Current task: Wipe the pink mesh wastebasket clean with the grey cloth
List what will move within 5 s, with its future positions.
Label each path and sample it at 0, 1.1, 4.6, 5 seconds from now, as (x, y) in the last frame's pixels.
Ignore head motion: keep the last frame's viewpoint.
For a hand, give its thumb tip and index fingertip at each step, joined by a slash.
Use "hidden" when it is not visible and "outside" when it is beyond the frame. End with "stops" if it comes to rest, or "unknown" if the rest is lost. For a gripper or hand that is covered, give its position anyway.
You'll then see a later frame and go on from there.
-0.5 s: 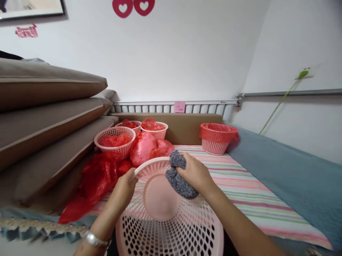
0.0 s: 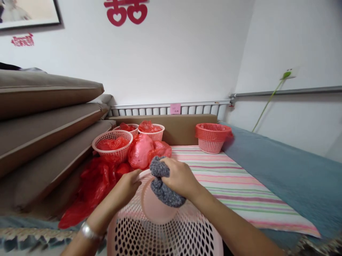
pink mesh wastebasket: (164, 217) (170, 223) (172, 162) (172, 162)
grey cloth: (165, 185) (171, 183) (131, 189) (131, 189)
red plastic bag: (161, 149) (161, 149) (147, 195) (158, 220)
left hand: (141, 183)/(147, 178) (146, 182)/(149, 181) (162, 225)/(160, 226) (148, 255)/(153, 240)
right hand: (166, 174)/(161, 163) (170, 172)/(169, 165) (162, 211)/(158, 209) (169, 211)/(167, 207)

